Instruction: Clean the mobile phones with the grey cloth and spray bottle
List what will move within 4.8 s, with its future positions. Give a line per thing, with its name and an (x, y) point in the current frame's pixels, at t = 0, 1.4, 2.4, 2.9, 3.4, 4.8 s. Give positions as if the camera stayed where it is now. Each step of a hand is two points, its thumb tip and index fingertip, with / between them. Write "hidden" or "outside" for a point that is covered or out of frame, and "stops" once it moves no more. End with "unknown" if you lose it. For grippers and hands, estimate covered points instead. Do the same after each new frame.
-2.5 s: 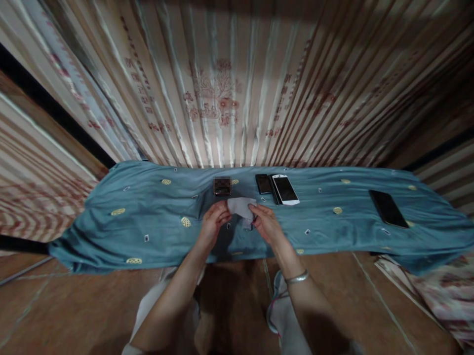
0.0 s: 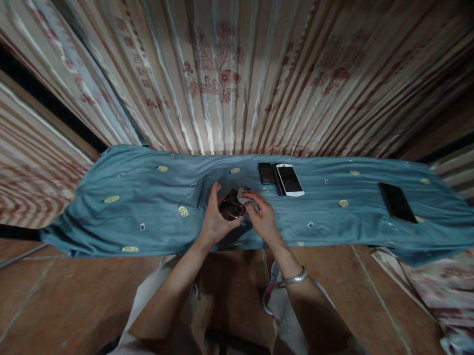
grey cloth: (244, 196) (237, 194) (234, 194) (231, 199) (234, 200) hidden
left hand: (244, 218)/(219, 181) (241, 218)/(235, 196) (243, 222)/(235, 195) (242, 225)/(236, 200) (245, 225)/(240, 204) (239, 223)/(230, 199)
right hand: (246, 203)/(240, 196) (237, 200)/(229, 192) (236, 205)/(226, 190) (233, 209)/(223, 199) (237, 209)/(225, 201) (240, 198)/(233, 205)

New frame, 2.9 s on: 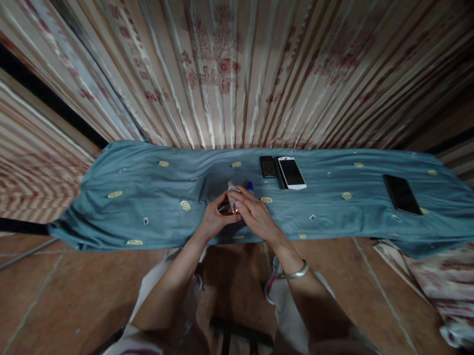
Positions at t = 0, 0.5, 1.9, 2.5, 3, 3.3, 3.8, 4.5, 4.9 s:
brown checkered flip phone: (231, 205) (232, 206) (238, 205) (231, 191) (222, 186) (233, 188) (235, 196) (241, 201) (233, 194)
grey cloth: (233, 192) (235, 193) hidden hidden (244, 199) (252, 196) (254, 193) (257, 186) (248, 190)
left hand: (244, 218)/(238, 194) (247, 218)/(241, 197) (241, 216)/(232, 193) (228, 200)/(219, 182) (230, 194)/(211, 177) (243, 204)/(222, 181) (221, 189)/(230, 191) (231, 193)/(245, 194) (223, 189)/(235, 188)
right hand: (235, 202)/(225, 193) (239, 202)/(226, 195) (241, 191)/(234, 199) (242, 187)/(235, 190) (240, 192)/(236, 191) (244, 188)/(247, 186) (246, 189)/(247, 182) (250, 190)/(249, 180) (242, 191)/(237, 183)

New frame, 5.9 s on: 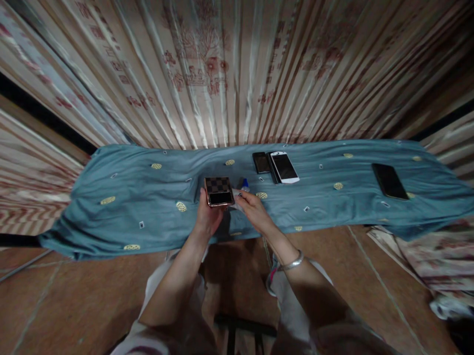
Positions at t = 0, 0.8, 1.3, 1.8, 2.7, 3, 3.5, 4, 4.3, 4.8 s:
brown checkered flip phone: (219, 191) (225, 194) (228, 196) (226, 196) (222, 196) (215, 194) (210, 192) (212, 193) (213, 194) (209, 192)
grey cloth: (236, 197) (235, 189) (228, 183) (219, 197) (230, 189) (225, 192) (220, 196) (217, 198) (220, 196) (223, 195)
left hand: (203, 186)/(221, 183) (213, 189)/(225, 185) (221, 195)/(230, 186) unknown
right hand: (231, 195)/(226, 191) (236, 199)/(229, 184) (221, 210)/(222, 183) (212, 223)/(211, 195) (221, 206)/(226, 180) (216, 213)/(220, 187) (210, 221)/(212, 195) (210, 219)/(209, 198) (214, 214)/(213, 196) (218, 210)/(218, 196)

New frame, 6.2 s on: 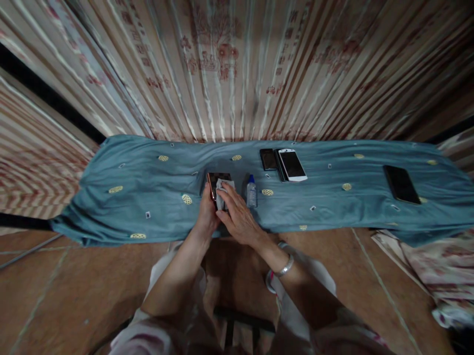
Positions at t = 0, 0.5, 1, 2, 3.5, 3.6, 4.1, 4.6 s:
brown checkered flip phone: (219, 187) (216, 187) (224, 191) (230, 187) (232, 186) (235, 188) (237, 191) (232, 191)
grey cloth: (224, 192) (227, 190) (232, 180) (239, 183) hidden hidden (254, 185) (251, 190)
left hand: (208, 182)/(222, 179) (206, 180)/(220, 176) (220, 186)/(230, 182) (222, 185)/(223, 177) (223, 185)/(236, 185) (225, 186)/(236, 185) (228, 188)/(238, 186) (221, 186)/(236, 188)
right hand: (216, 212)/(214, 191) (220, 205)/(224, 181) (218, 206)/(223, 179) (236, 191)/(238, 168) (240, 185)/(240, 172) (242, 183)/(241, 172) (243, 181)/(242, 175) (244, 180)/(244, 177)

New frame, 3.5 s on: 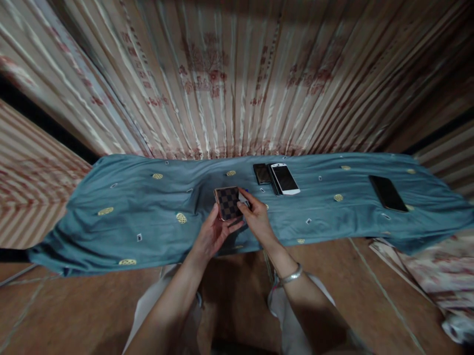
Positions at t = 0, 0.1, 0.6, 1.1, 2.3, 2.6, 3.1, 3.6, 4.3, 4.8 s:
brown checkered flip phone: (228, 203) (232, 205) (233, 208) (229, 208) (211, 204) (209, 204) (217, 211) (213, 213) (208, 215) (203, 210)
grey cloth: hidden hidden (250, 202) (248, 207) (213, 214) (221, 205) (222, 201) (199, 220) (214, 206) (216, 210)
left hand: (220, 202)/(232, 202) (221, 204)/(232, 201) (224, 205)/(234, 202) (217, 204)/(232, 205) (203, 202)/(217, 199) (201, 202)/(214, 194) (214, 210)/(223, 200) unknown
right hand: (236, 202)/(236, 189) (238, 200)/(237, 189) (239, 198)/(238, 191) (240, 197)/(240, 193) (204, 245)/(205, 211) (213, 229)/(215, 201) (209, 228)/(210, 199) (191, 256)/(188, 220) (204, 235)/(205, 203) (205, 240)/(205, 207)

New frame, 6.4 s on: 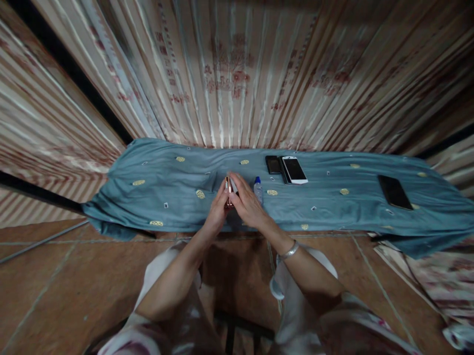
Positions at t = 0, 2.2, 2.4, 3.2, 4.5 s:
grey cloth: (233, 185) (241, 198) (246, 197) (250, 191) (247, 192)
right hand: (229, 193)/(227, 173) (248, 183)/(244, 194) (252, 184)/(248, 190) (244, 198)/(241, 186) (240, 200)/(237, 185)

